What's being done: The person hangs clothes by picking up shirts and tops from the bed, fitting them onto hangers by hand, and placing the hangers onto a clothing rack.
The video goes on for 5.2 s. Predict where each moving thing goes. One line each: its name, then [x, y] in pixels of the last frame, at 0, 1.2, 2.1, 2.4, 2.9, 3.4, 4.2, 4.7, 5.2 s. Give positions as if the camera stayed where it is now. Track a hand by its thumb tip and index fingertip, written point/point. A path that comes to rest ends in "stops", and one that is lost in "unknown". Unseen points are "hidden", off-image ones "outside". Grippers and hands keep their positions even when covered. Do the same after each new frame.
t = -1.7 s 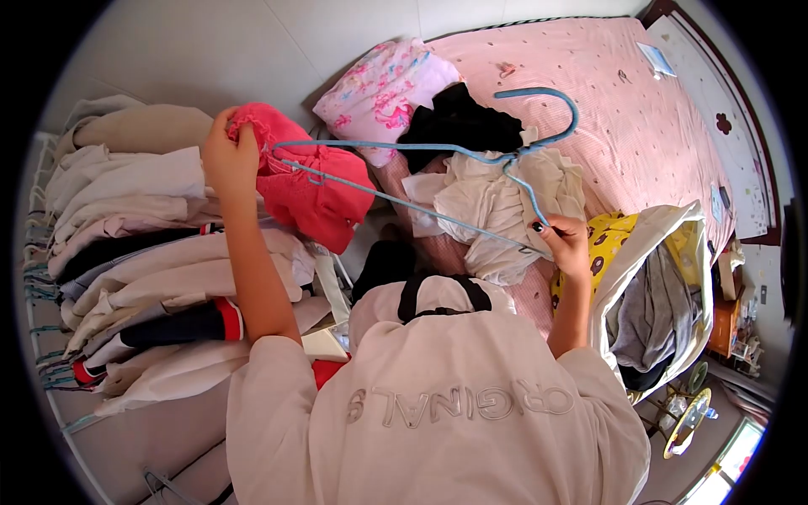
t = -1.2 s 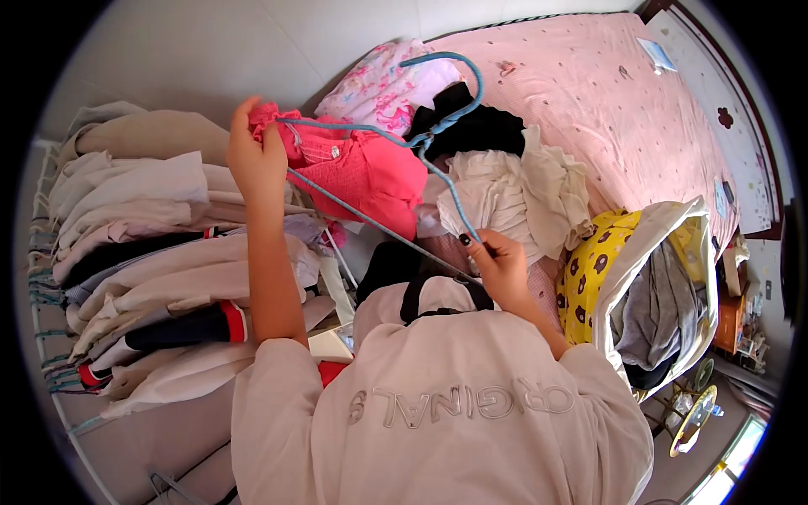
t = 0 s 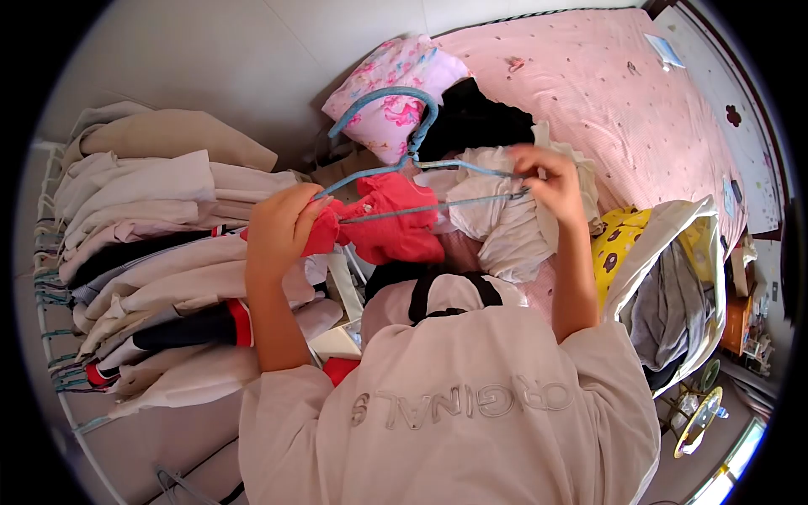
coral red blouse: [379, 221] [358, 219] [331, 242] [352, 227] [342, 215] [329, 228] [330, 241] [382, 227] [384, 224]
light blue hanger: [410, 177] [316, 147] [330, 140] [333, 134] [300, 85] [309, 127] [276, 154] [328, 195] [346, 191]
left hand: [323, 201]/[319, 194] [261, 215]/[258, 209] [269, 202]/[267, 194] [272, 201]/[270, 195] [244, 164]/[241, 154] [246, 197]/[241, 186] [243, 222]/[239, 213] [277, 234]/[272, 243] [288, 225]/[271, 243]
right hand: [527, 173]/[514, 157] [448, 186]/[434, 144] [387, 250]/[382, 236] [421, 207]/[425, 202] [451, 267]/[450, 252] [395, 191]/[408, 180] [399, 228]/[396, 233] [484, 161]/[479, 168] [536, 153]/[528, 159]

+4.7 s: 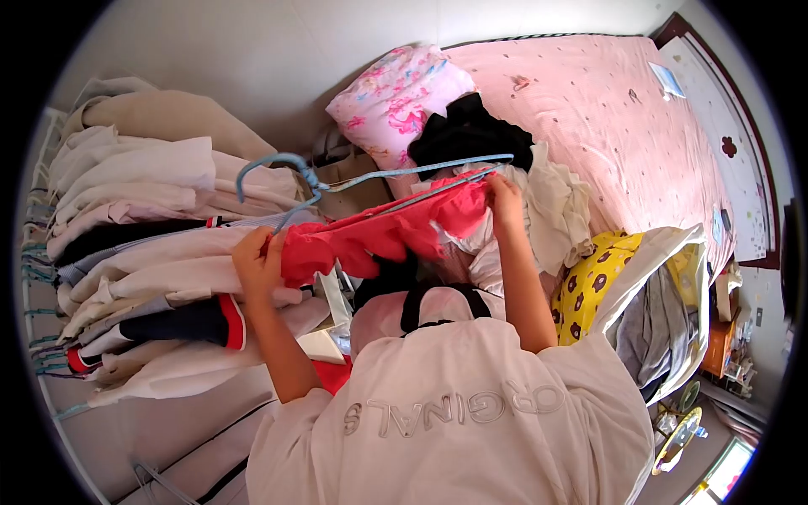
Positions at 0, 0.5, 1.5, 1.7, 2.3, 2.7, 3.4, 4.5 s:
coral red blouse: [385, 234] [390, 230] [394, 240] [399, 242] [377, 284] [374, 375] [251, 416] [174, 407]
light blue hanger: [335, 196] [352, 194] [405, 175] [410, 172] [397, 229] [357, 333] [165, 401] [100, 401]
left hand: [279, 231]/[273, 240] [293, 223]/[274, 240] [328, 210]/[313, 212] [321, 218]/[305, 200] [282, 298]/[278, 286] [280, 383]/[273, 375] [213, 437]/[186, 444] [179, 441]/[168, 445]
right hand: [488, 177]/[483, 183] [540, 174]/[532, 178] [500, 195]/[506, 183] [508, 195]/[511, 183] [540, 238]/[530, 217] [509, 386]/[504, 367] [264, 462]/[271, 456] [148, 455]/[130, 443]

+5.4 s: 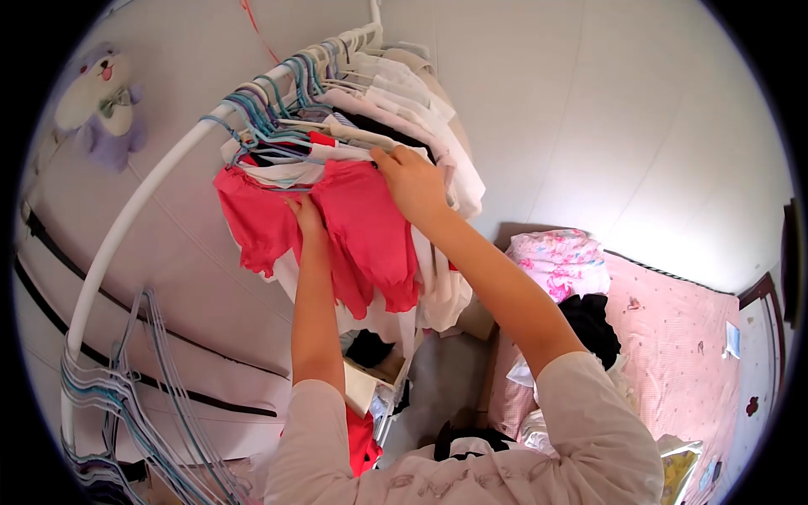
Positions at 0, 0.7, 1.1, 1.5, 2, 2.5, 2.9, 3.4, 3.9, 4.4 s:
coral red blouse: [335, 234] [315, 282] [316, 288] stops
cream sleeveless top: [613, 404] [613, 404] [613, 404] [613, 404] [613, 404] [613, 404] [615, 407] [611, 407] [591, 390] [598, 392]
left hand: [300, 188]/[286, 191] [356, 340]/[325, 328] [427, 404]/[406, 381] [485, 442]/[485, 413] [526, 414]/[526, 389] [543, 417]/[542, 395] [552, 408]/[555, 387] [559, 390]/[564, 368] [532, 404]/[535, 383] [562, 392]/[565, 378]
right hand: [386, 167]/[378, 153] [396, 323]/[391, 294] [456, 411]/[460, 384] [511, 452]/[530, 437] [548, 421]/[568, 411] [585, 426]/[593, 422] [590, 426]/[594, 423] [566, 404]/[576, 390] [590, 417]/[604, 418] [593, 402]/[597, 399]

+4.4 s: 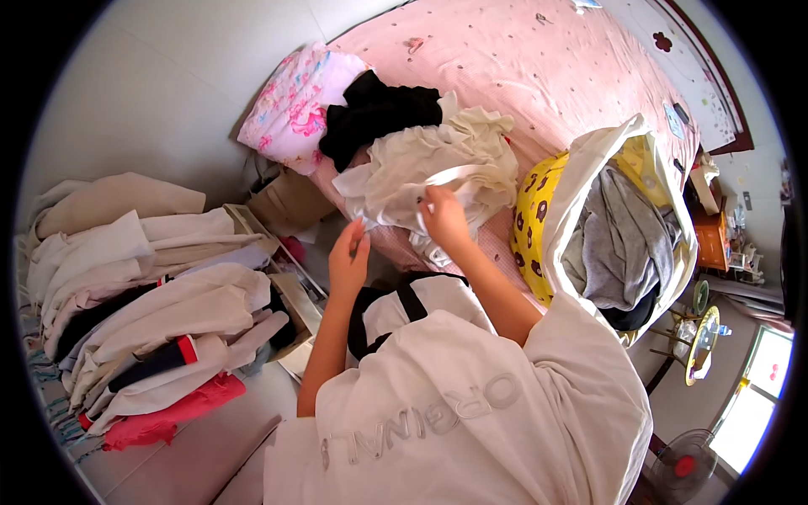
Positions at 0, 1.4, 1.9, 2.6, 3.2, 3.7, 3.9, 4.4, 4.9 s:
cream sleeveless top: [423, 183] [336, 258] [318, 285] [303, 372] [314, 415] [301, 432] [296, 438] [284, 451] [283, 441]
left hand: [369, 240]/[360, 220] [272, 285]/[267, 268] [258, 326]/[253, 314] [267, 391]/[263, 392] [275, 432]/[266, 428] [268, 459]/[260, 456] [270, 460]/[258, 458] [280, 468]/[270, 465] [286, 456]/[275, 452]
right hand: [425, 204]/[426, 196] [399, 194]/[395, 185] [336, 211]/[327, 203] [292, 380]/[276, 379] [309, 404]/[297, 398] [294, 434]/[273, 426] outside outside outside

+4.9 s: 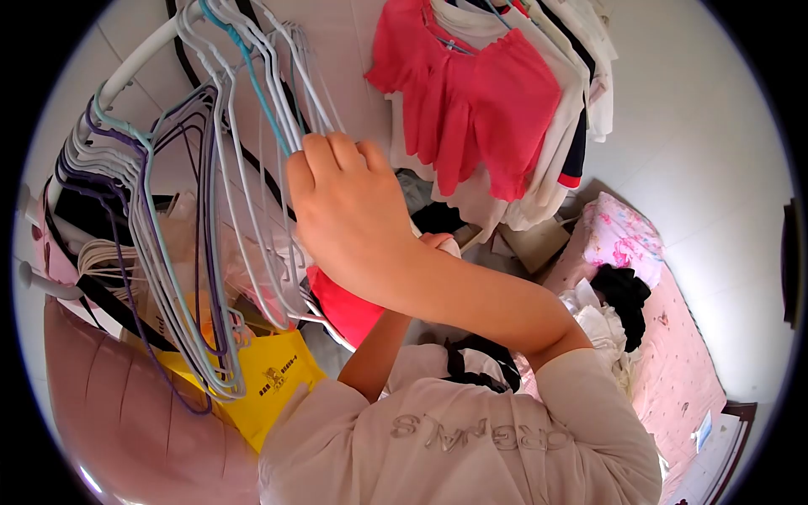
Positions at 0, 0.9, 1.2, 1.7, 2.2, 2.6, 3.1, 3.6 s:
cream sleeveless top: [444, 246] [422, 277] [428, 276] [451, 260] [472, 261] [462, 260] [538, 282] [499, 296]
teal hanger: [268, 114] [401, 38] [478, 106] [576, 306] [556, 297] [548, 308] [531, 269] [509, 273]
bunch of white hangers: [297, 101] [400, 91] stops
left hand: [443, 252]/[446, 238] [406, 231]/[406, 219] [418, 232]/[417, 223] [444, 213]/[438, 216] [471, 212]/[458, 214] [471, 210]/[457, 211] [529, 241]/[540, 223] [516, 266]/[506, 254]
right hand: [313, 211]/[311, 172] [506, 59]/[505, 51] [625, 216]/[623, 205] [618, 369]/[611, 366] [599, 364]/[595, 358] [599, 369]/[595, 364] [580, 333]/[578, 327] [584, 304]/[581, 295]

